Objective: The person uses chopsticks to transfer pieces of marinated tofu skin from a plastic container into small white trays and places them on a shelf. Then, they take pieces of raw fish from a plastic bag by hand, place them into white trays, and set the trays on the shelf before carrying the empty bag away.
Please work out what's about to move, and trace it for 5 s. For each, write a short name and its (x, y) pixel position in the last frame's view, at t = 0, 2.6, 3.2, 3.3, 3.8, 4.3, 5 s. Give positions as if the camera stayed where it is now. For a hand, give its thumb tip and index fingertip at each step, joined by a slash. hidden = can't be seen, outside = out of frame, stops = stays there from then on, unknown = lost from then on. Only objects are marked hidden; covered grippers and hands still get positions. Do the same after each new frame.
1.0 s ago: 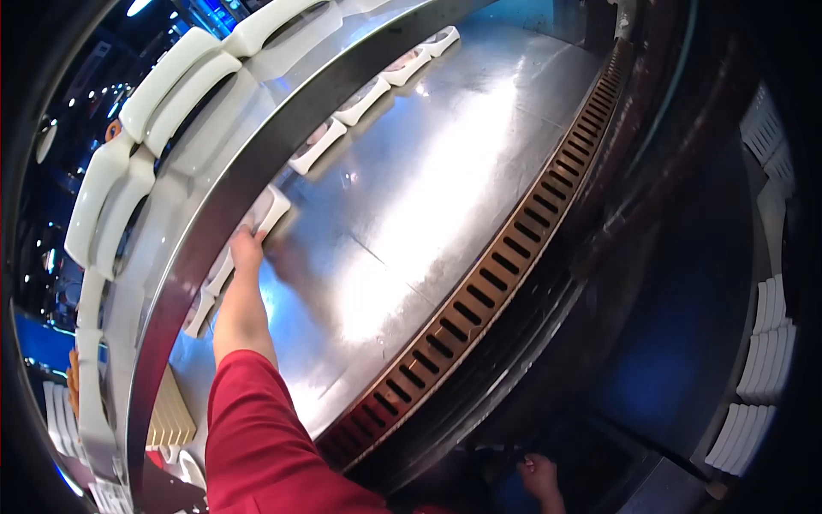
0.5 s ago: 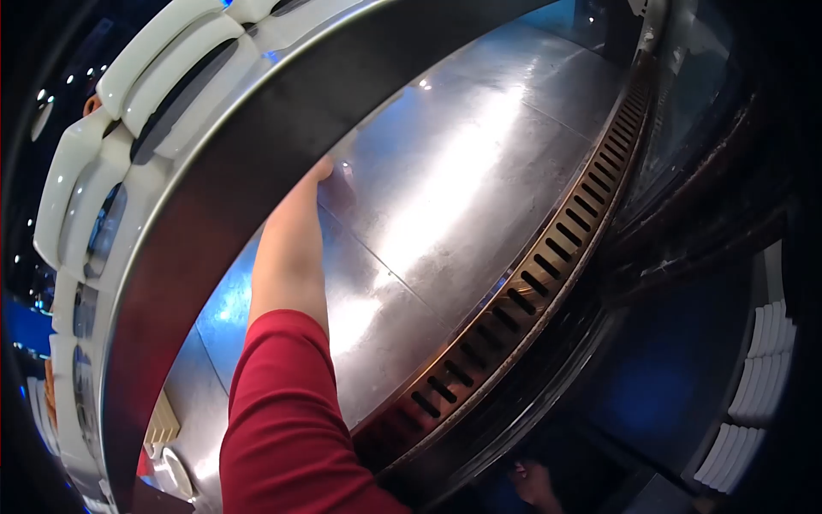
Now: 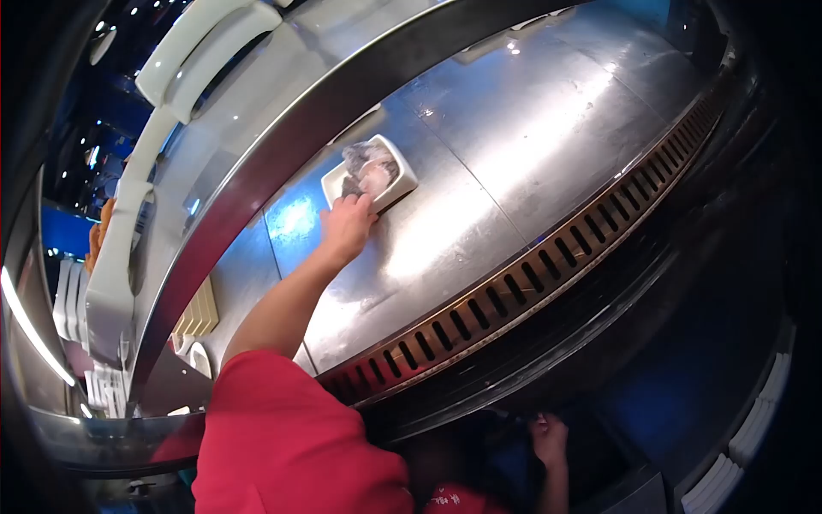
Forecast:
white tray of raw fish: (370, 175) hidden (269, 224) stops
white tray of raw fish: hidden hidden (377, 197) (349, 202) (312, 181) stops

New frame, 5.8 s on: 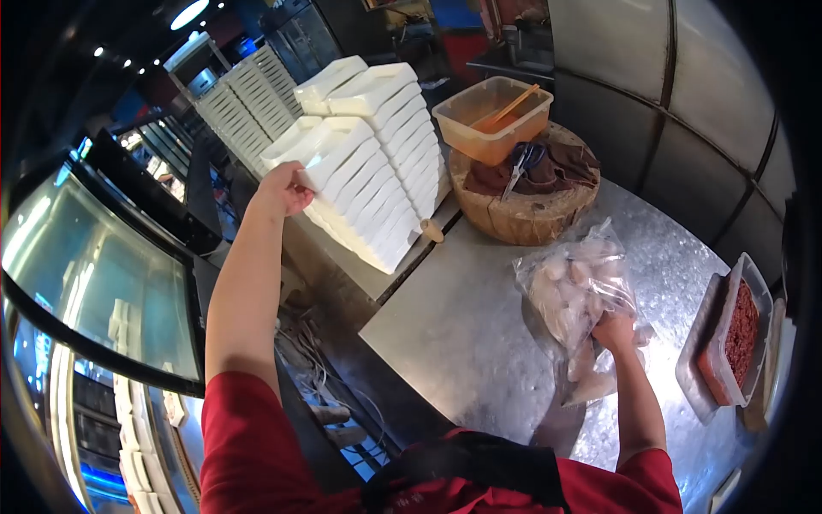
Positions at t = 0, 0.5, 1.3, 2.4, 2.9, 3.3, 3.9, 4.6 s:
small white tray: (327, 152) (472, 351) (493, 387) (320, 446) (213, 484) (234, 489) (236, 491) (223, 481)
pale raw fish pieces: hidden (614, 350) (498, 393) (325, 447) (223, 484) (232, 489) (233, 491) (216, 478)
left hand: (301, 162)/(302, 172) (433, 366)/(441, 335) (466, 417)/(463, 382) (314, 481)/(297, 454) (219, 506)/(215, 493) (231, 501)/(230, 494) (238, 511)/(227, 510) (239, 482)/(225, 474)
right hand: (593, 324)/(600, 306) (609, 351)/(611, 330) (576, 357)/(587, 337) (292, 450)/(273, 428) (288, 432)/(284, 425) (360, 436)/(362, 432) (357, 434)/(358, 428) (372, 435)/(373, 428)

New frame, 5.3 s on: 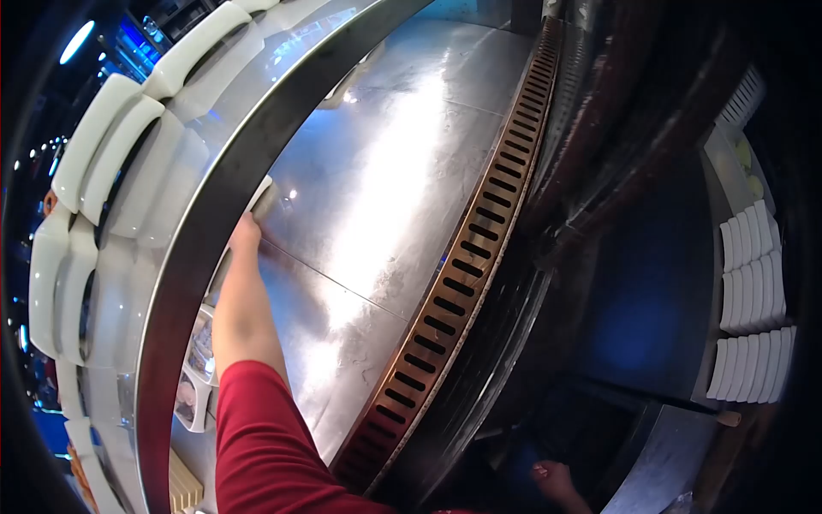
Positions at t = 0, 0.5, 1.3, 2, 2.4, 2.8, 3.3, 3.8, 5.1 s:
left hand: (255, 215)/(240, 203) (343, 242)/(353, 217) unknown
right hand: (534, 471)/(538, 467) outside outside outside outside outside unknown

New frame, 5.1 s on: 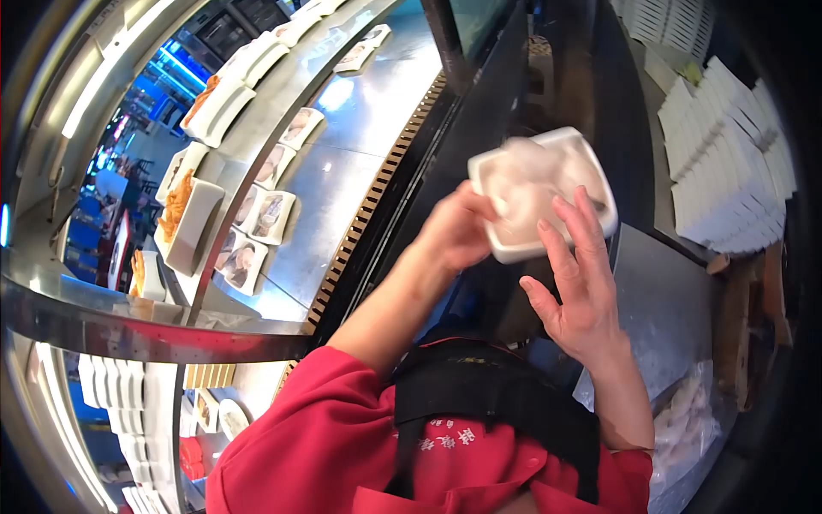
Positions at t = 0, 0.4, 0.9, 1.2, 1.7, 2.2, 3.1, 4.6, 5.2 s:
small white tray: (542, 194) (345, 144) hidden hidden hidden hidden hidden (327, 130) (327, 130)
small white tray: hidden hidden hidden hidden (763, 166) (762, 188) (661, 431) (638, 358) (334, 146)
pale raw fish pieces: (537, 189) (342, 150) hidden hidden hidden hidden hidden (323, 128) (323, 128)
pale raw fish pieces: hidden hidden hidden hidden hidden hidden (654, 468) (628, 354) (331, 144)
left hand: (494, 213)/(514, 177) (316, 154)/(321, 149) unknown
right hand: (533, 283)/(546, 227) (537, 237)/(539, 227) unknown

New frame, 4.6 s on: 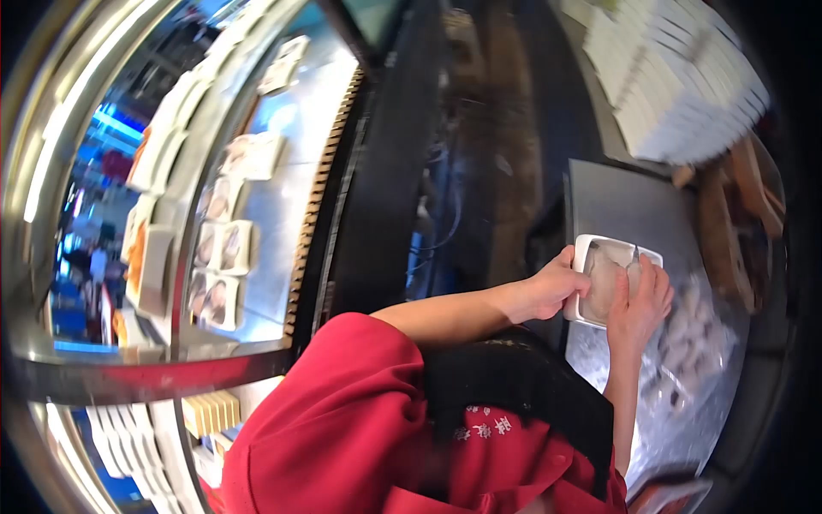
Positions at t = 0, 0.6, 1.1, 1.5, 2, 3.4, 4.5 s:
small white tray: (616, 281) (272, 165) (265, 198) (257, 196) hidden hidden hidden
small white tray: hidden hidden hidden hidden hidden (685, 77) (638, 345)
pale raw fish pieces: (609, 283) (275, 165) (264, 205) (255, 205) hidden hidden hidden
left hand: (582, 292)/(592, 256) (261, 195)/(264, 182) (257, 211)/(259, 206) (246, 195)/(238, 210) (265, 187)/(254, 167) (680, 33)/(658, 29) (628, 324)/(638, 309)
right hand: (618, 275)/(642, 256) (486, 194)/(488, 174) (491, 260)/(493, 254) (496, 264)/(498, 258) (569, 267)/(573, 264) (688, 365)/(705, 372) (670, 407)/(677, 402)

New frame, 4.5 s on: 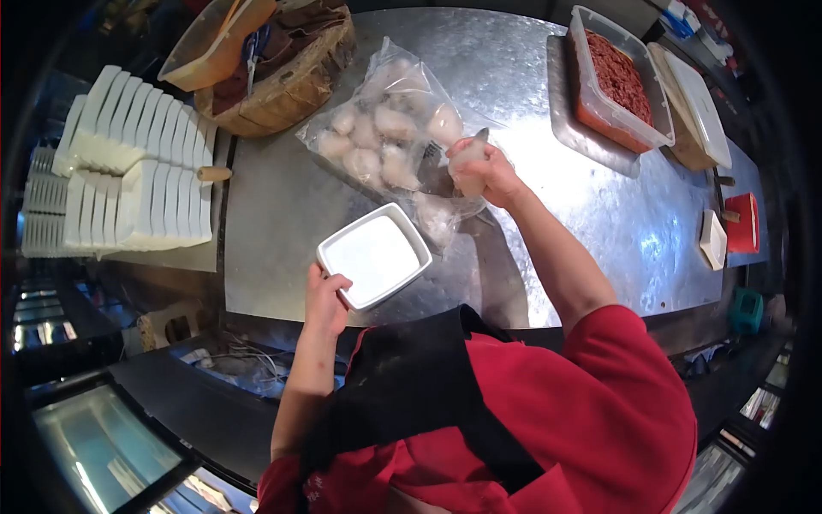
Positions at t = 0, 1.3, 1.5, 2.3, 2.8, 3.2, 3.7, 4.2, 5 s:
small white tray: (374, 256) (386, 262) (383, 261) (377, 265) (338, 291) (266, 410) outside hidden hidden
pale raw fish piece: (467, 167) (395, 248) (395, 241) (397, 243) (354, 276) (273, 415) outside hidden hidden
pale raw fish piece: (438, 221) (435, 218) (435, 218) (349, 262) (320, 295) (243, 417) outside hidden hidden
left hand: (348, 282)/(338, 257) (368, 295)/(354, 264) (367, 294)/(352, 262) (362, 306)/(348, 268) (333, 330)/(325, 296) (282, 437)/(248, 404) outside outside (89, 283)/(92, 281)
right hand: (456, 173)/(450, 158) (423, 234)/(422, 211) (425, 225)/(421, 209) (429, 196)/(417, 176) (383, 211)/(351, 188) (324, 430)/(284, 430) (268, 344)/(257, 341) (425, 186)/(425, 185) (384, 131)/(404, 107)

